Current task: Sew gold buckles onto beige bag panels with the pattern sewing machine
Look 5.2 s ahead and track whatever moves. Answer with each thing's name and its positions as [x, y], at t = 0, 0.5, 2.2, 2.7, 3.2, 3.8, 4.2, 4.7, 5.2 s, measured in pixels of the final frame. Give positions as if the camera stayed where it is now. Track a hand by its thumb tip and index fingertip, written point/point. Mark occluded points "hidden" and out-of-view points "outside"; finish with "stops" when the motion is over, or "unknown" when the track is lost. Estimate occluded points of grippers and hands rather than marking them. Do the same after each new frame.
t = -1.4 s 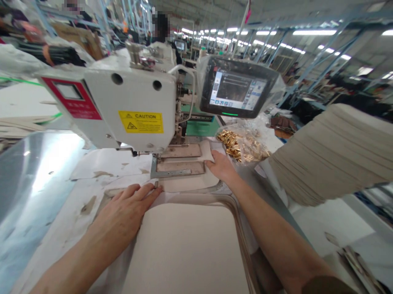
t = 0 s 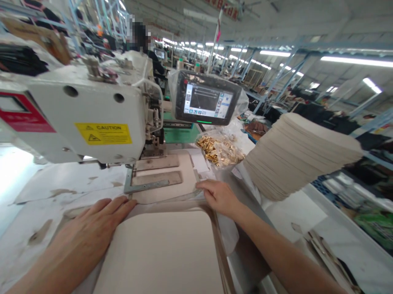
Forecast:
gold buckle: hidden hidden [182, 165] [182, 165] [177, 164] [173, 170] [180, 171] [177, 167] [176, 166]
left hand: [114, 221]/[136, 204] [113, 218]/[137, 203] outside unknown
right hand: [205, 189]/[194, 184] [195, 169]/[188, 159] [183, 169]/[186, 166] [184, 165]/[187, 159] [178, 165]/[176, 163] [179, 177]/[169, 168] [182, 176]/[176, 175] [176, 167]/[179, 172] [175, 166]/[178, 171]

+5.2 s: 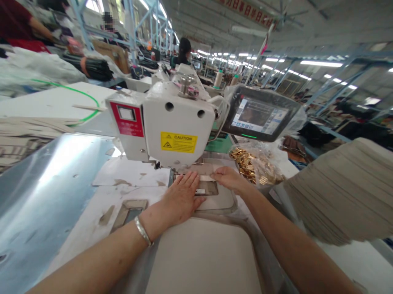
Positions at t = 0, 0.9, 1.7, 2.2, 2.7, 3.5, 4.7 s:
left hand: [203, 197]/[200, 178] [197, 194]/[193, 181] [196, 194]/[190, 180] [194, 193]/[190, 182] [195, 194]/[189, 183] [195, 194]/[190, 181] [200, 192]/[203, 183]
right hand: [212, 176]/[215, 182] [212, 178]/[219, 182] [213, 178]/[219, 181] [215, 176]/[221, 175] stops

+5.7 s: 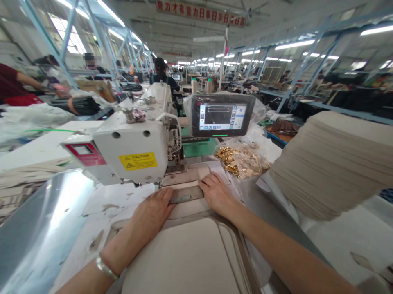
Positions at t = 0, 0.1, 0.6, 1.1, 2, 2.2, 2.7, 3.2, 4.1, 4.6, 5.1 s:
beige bag panel: [185, 194] [185, 194] [185, 195] [178, 196] [148, 199] [157, 196] [176, 193] [182, 191] [214, 181] [237, 183] outside
beige bag panel: [181, 261] [181, 261] [181, 261] [181, 261] [181, 261] [181, 261] [181, 261] [181, 261] [181, 261] [181, 261] [207, 283]
gold buckle: hidden hidden hidden hidden hidden hidden hidden hidden [228, 165] [256, 169] hidden
narrow beige strap: [184, 185] [183, 185] [183, 185] [176, 187] [147, 189] [157, 186] [176, 183] [182, 182] [211, 177] [229, 180] outside
left hand: [174, 202]/[175, 191] [170, 203]/[172, 192] [169, 204]/[168, 196] [162, 205]/[157, 200] [133, 207]/[126, 204] [140, 203]/[137, 198] [152, 205]/[156, 197] [158, 210]/[162, 208] [156, 225]/[160, 223] [166, 236]/[173, 224] [179, 235]/[184, 230]
right hand: [204, 190]/[198, 186] [203, 190]/[198, 186] [208, 189]/[199, 188] [203, 190]/[194, 190] [176, 192]/[167, 193] [185, 189]/[175, 191] [205, 185]/[194, 185] [208, 184]/[200, 185] [226, 169]/[228, 171] [257, 168]/[261, 167] outside

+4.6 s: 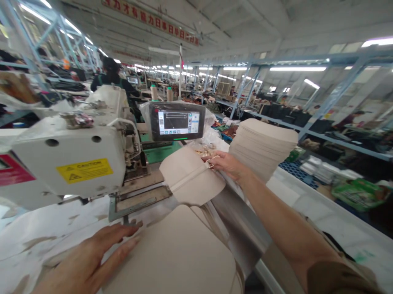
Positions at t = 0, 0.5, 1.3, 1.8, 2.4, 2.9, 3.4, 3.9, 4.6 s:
beige bag panel: [192, 175] [288, 226] [282, 250] hidden hidden hidden hidden hidden hidden
beige bag panel: [175, 255] [184, 263] [178, 271] [199, 191] [157, 196] [155, 196] stops
narrow beige strap: [189, 176] [288, 225] hidden hidden hidden hidden hidden hidden hidden
left hand: [128, 246]/[136, 233] [143, 240]/[149, 235] [145, 230]/[143, 237] [139, 231]/[150, 228] [116, 258]/[138, 232] [121, 257]/[140, 232] [127, 250]/[141, 227] [124, 251]/[144, 228] [126, 257]/[142, 230]
right hand: [209, 162]/[212, 162] [291, 192]/[302, 191] [186, 217]/[185, 225] [205, 169]/[204, 173] [168, 171]/[170, 172] [167, 171]/[168, 172] [178, 190]/[173, 189] [188, 211]/[180, 202] [186, 213]/[178, 205]

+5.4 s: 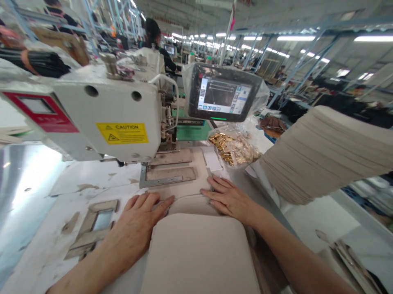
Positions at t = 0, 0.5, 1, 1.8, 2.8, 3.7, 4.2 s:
left hand: [159, 219]/[175, 199] [160, 221]/[174, 202] [163, 212]/[167, 201] [157, 219]/[158, 202] [158, 225]/[171, 200] [155, 225]/[171, 200] [154, 222]/[170, 204]
right hand: [212, 202]/[202, 193] [210, 209]/[202, 196] [209, 209]/[204, 189] [210, 203]/[203, 190] [208, 202]/[202, 190] [205, 190]/[207, 185] [214, 183]/[209, 178]

